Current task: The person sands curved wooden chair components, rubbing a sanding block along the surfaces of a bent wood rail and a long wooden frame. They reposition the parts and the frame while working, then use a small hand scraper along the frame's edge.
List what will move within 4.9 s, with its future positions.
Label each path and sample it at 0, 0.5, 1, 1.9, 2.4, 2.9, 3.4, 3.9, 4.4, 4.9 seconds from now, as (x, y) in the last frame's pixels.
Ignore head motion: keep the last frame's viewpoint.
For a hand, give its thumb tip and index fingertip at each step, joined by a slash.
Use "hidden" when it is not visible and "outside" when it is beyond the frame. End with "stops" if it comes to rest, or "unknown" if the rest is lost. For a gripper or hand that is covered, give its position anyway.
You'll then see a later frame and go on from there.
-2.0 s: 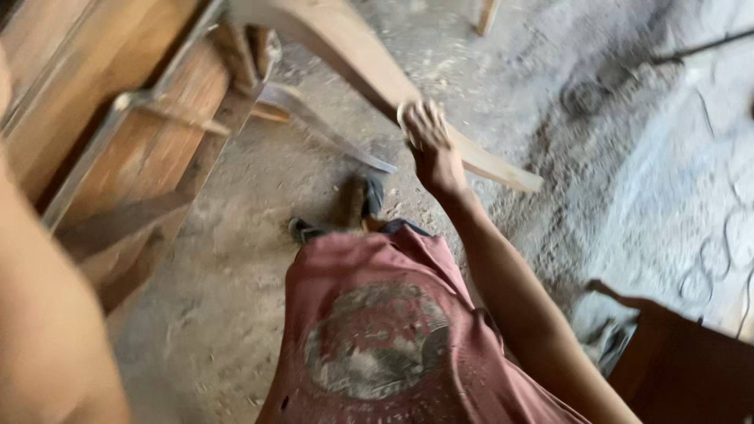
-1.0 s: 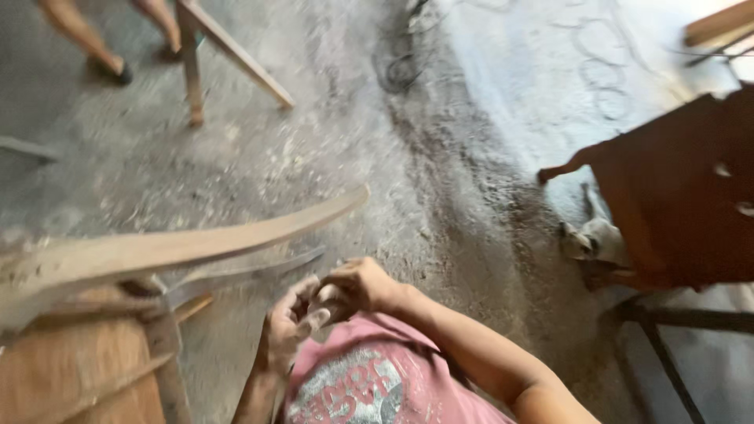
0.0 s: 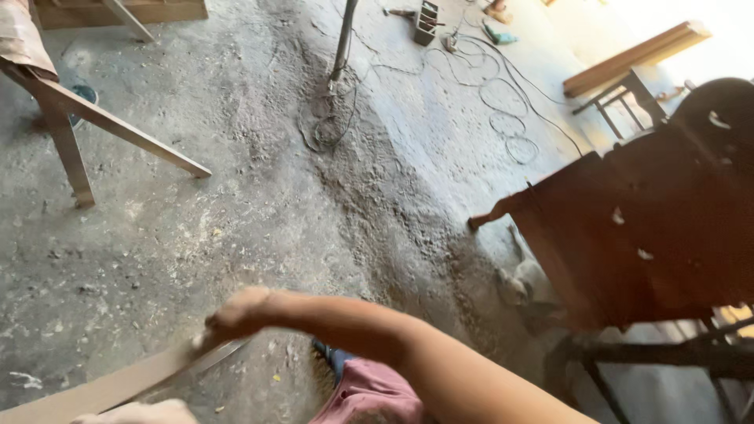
small folded piece of sandpaper: (200, 342) (243, 306) (244, 342) (248, 413) outside outside (138, 404) (79, 418) (131, 400) (109, 399)
left hand: (106, 392)/(105, 386) (108, 391)/(106, 378) (107, 394)/(62, 413) outside/(243, 420) outside outside outside outside outside outside
right hand: (200, 339)/(217, 325) (240, 309)/(249, 304) (227, 294)/(238, 286) (228, 318)/(216, 301) outside outside (155, 407)/(139, 411) (101, 422)/outside (120, 423)/(88, 422) (112, 422)/(79, 414)

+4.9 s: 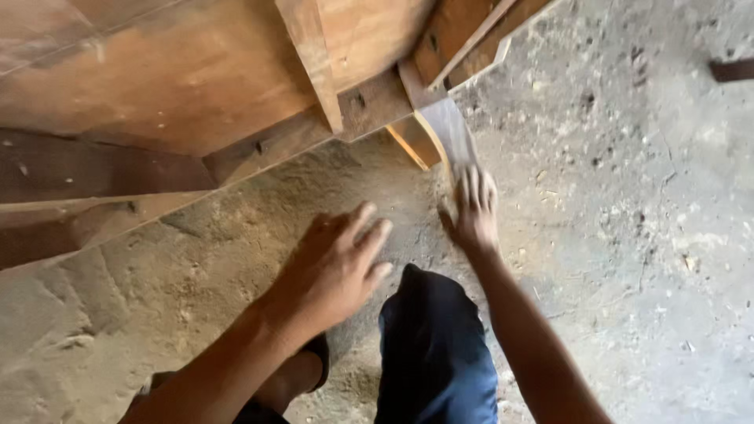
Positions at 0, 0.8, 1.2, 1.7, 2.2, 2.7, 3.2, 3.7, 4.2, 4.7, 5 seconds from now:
small folded piece of sandpaper: (471, 177) (449, 110) (440, 113) (469, 167) (446, 118) (439, 119) (460, 142) (462, 170) (443, 129) (444, 119) (437, 108)
left hand: (387, 269)/(382, 224) (357, 256)/(349, 208) (353, 255)/(350, 204) (373, 271)/(373, 215) (369, 231)/(372, 184) (333, 97)/(315, 100) (340, 102)/(321, 108) (337, 106)/(326, 93) (343, 104)/(324, 100) (341, 93)/(319, 102) (345, 104)/(329, 95)
right hand: (435, 184)/(458, 146) (428, 149)/(437, 110) (428, 148)/(433, 112) (441, 159)/(438, 126) (434, 146)/(434, 119) (419, 136)/(424, 102) (445, 154)/(434, 123) (440, 167)/(434, 134) (431, 146)/(426, 117) (423, 139)/(424, 105) (426, 134)/(418, 108)

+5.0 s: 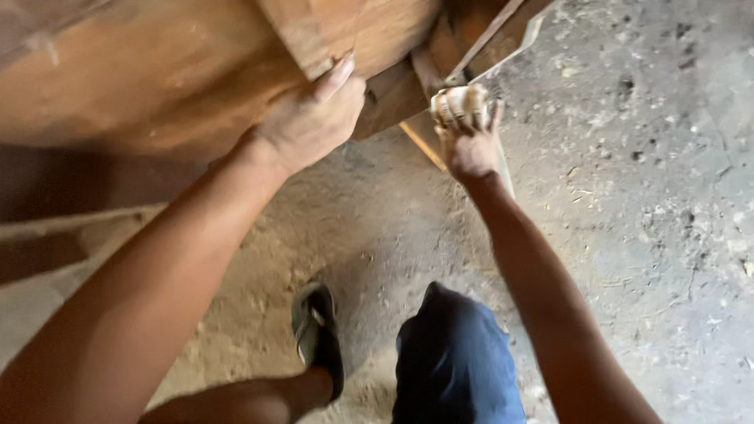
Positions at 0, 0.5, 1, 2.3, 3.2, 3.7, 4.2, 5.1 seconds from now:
small folded piece of sandpaper: (457, 101) (476, 148) (456, 87) (487, 141) (507, 212) (503, 168) (492, 160) (520, 252)
left hand: (354, 100)/(336, 91) (352, 103)/(336, 96) (358, 93)/(337, 98) (351, 89)/(334, 104) (414, 237)/(418, 203) (465, 283)/(458, 233) (419, 280)/(409, 235) (441, 257)/(422, 225)
right hand: (445, 131)/(436, 102) (437, 127)/(431, 98) (444, 119)/(444, 85) (448, 133)/(452, 98) (486, 230)/(497, 200) (492, 193)/(491, 159) (479, 210)/(478, 175) (492, 244)/(496, 212)

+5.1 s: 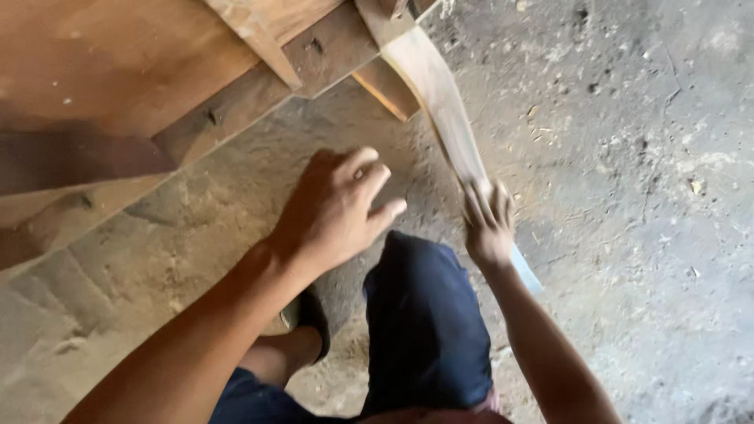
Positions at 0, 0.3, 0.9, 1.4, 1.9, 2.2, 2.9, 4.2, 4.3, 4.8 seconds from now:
small folded piece of sandpaper: (484, 194) (448, 85) (432, 116) (457, 111) (469, 142) (460, 117) (474, 177) (560, 299) (564, 300) (561, 339)
left hand: (400, 204)/(379, 174) (428, 197)/(408, 172) (415, 212)/(394, 178) (395, 208)/(376, 171) (383, 216)/(363, 180) (368, 212)/(361, 179) (387, 236)/(378, 204) (415, 120)/(426, 58) (425, 117)/(440, 50) (457, 111)/(475, 44)
right hand: (457, 190)/(458, 158) (444, 129)/(435, 92) (440, 175)/(435, 148) (462, 164)/(446, 127) (467, 172)/(462, 137) (460, 155)/(462, 118) (463, 168)/(467, 131) (569, 308)/(572, 296) (574, 314)/(576, 305) (563, 356)/(570, 339)

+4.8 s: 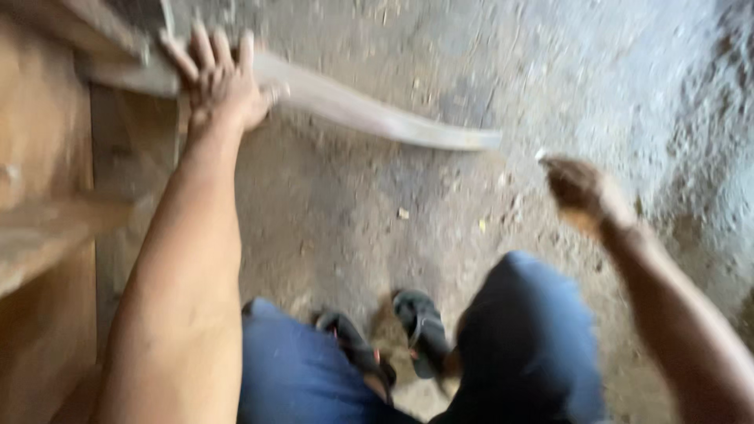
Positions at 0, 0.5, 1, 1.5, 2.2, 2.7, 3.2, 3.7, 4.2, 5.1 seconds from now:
small folded piece of sandpaper: (545, 159) (471, 131) (485, 144) (468, 144) (373, 116) (397, 130) (456, 145) (486, 143) (492, 148) (473, 146)
left hand: (298, 78)/(248, 3) (317, 96)/(245, 8) (319, 105)/(246, 23) (316, 101)/(258, 21) (312, 103)/(245, 18) (313, 100)/(256, 24) (315, 107)/(248, 28) (311, 105)/(245, 27) stops
right hand: (557, 171)/(551, 153) (460, 154)/(460, 128) (465, 157)/(457, 137) (450, 154)/(439, 132) (382, 153)/(368, 132) (415, 161)/(402, 143) (454, 156)/(451, 138) (473, 157)/(475, 135) (483, 151)/(476, 142) (455, 169)/(449, 141)

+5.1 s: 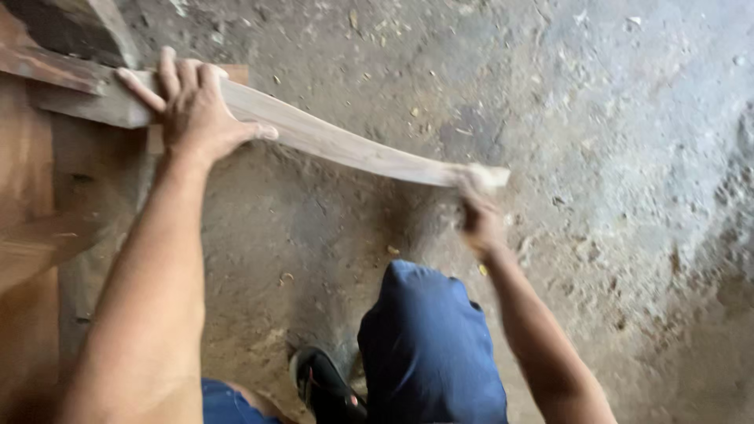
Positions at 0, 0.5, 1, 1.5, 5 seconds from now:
small folded piece of sandpaper: (477, 179) (447, 173) (463, 181) (457, 183) (447, 164)
left hand: (291, 137)/(215, 48) (288, 131)/(218, 49) (289, 134)/(225, 55) (282, 108)/(226, 55) (289, 147)/(227, 57)
right hand: (456, 203)/(450, 172) (435, 194)/(415, 174) (453, 196)/(426, 183) (427, 192)/(418, 185) (433, 186)/(417, 172)

